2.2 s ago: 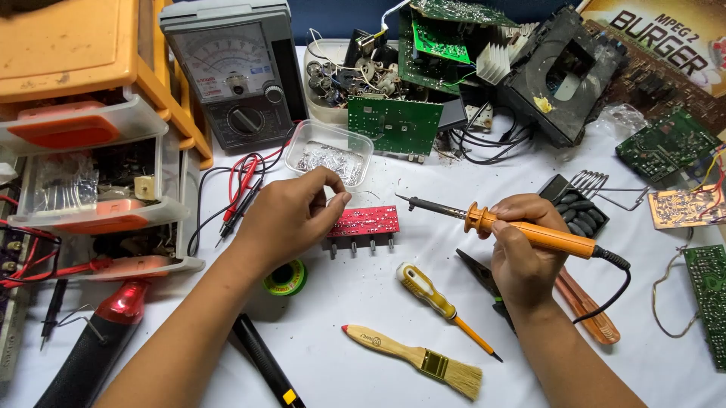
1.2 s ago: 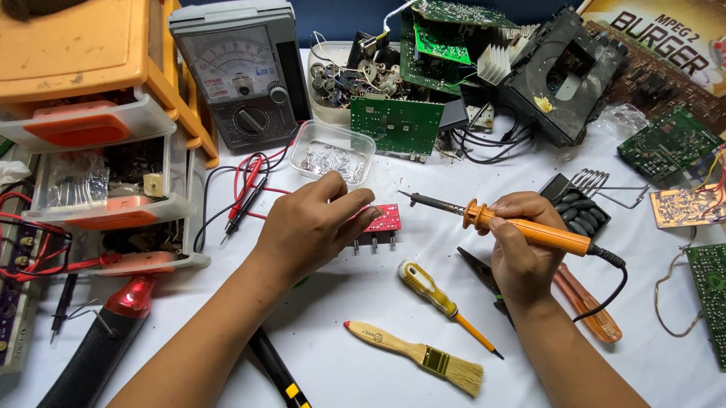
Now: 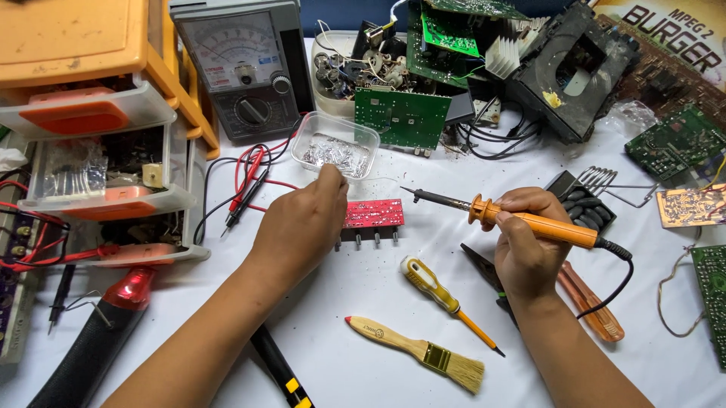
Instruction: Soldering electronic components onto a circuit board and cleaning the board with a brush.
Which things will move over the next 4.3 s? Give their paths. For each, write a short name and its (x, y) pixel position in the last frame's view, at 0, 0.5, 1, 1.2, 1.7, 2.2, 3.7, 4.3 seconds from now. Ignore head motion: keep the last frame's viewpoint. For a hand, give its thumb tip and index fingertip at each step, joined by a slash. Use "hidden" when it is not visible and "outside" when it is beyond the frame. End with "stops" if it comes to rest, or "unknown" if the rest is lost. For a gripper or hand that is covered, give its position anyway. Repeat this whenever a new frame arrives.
thin solder wire: (375, 178) (367, 190) (377, 193) stops
left hand: (340, 189)/(338, 189) (340, 194)/(335, 195) (347, 200)/(341, 204) stops

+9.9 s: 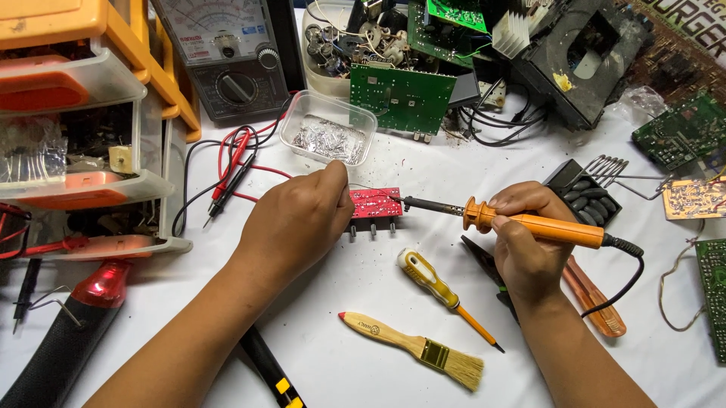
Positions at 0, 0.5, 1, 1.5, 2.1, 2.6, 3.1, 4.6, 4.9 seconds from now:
orange soldering iron: (508, 221) (508, 222) (508, 223) (508, 223) (513, 221) (530, 223) stops
thin solder wire: (369, 188) (370, 189) (371, 190) (371, 190) (371, 185) (377, 197) (379, 204) (377, 202) (374, 197)
left hand: (343, 191)/(336, 195) (343, 193)/(336, 194) (341, 193)/(336, 197) (342, 193)/(337, 197) (342, 189)/(337, 192) (345, 204)/(334, 205) (343, 207)/(336, 206) (342, 202)/(332, 203) (343, 201)/(332, 199)
right hand: (501, 219)/(509, 215) (500, 218)/(509, 216) (501, 217)/(509, 216) (500, 218)/(509, 215) (500, 217)/(509, 215) (524, 226)/(529, 219) (517, 228)/(519, 220) (515, 228)/(519, 221) (521, 228)/(525, 220)

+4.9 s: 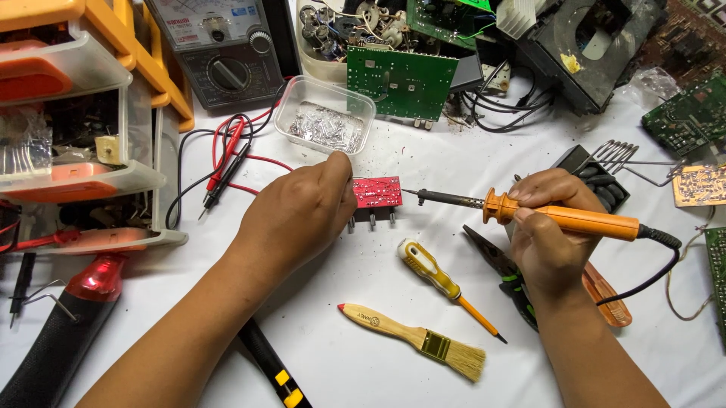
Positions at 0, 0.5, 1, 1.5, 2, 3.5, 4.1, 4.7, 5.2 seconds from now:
orange soldering iron: (531, 213) (521, 216) (520, 215) (520, 215) (520, 215) (520, 215) (511, 214) stops
right hand: (525, 218)/(529, 209) (514, 218)/(517, 212) (513, 217)/(515, 209) (512, 218)/(516, 209) (512, 216)/(515, 210) (515, 217)/(517, 209) (503, 212)/(510, 209) stops

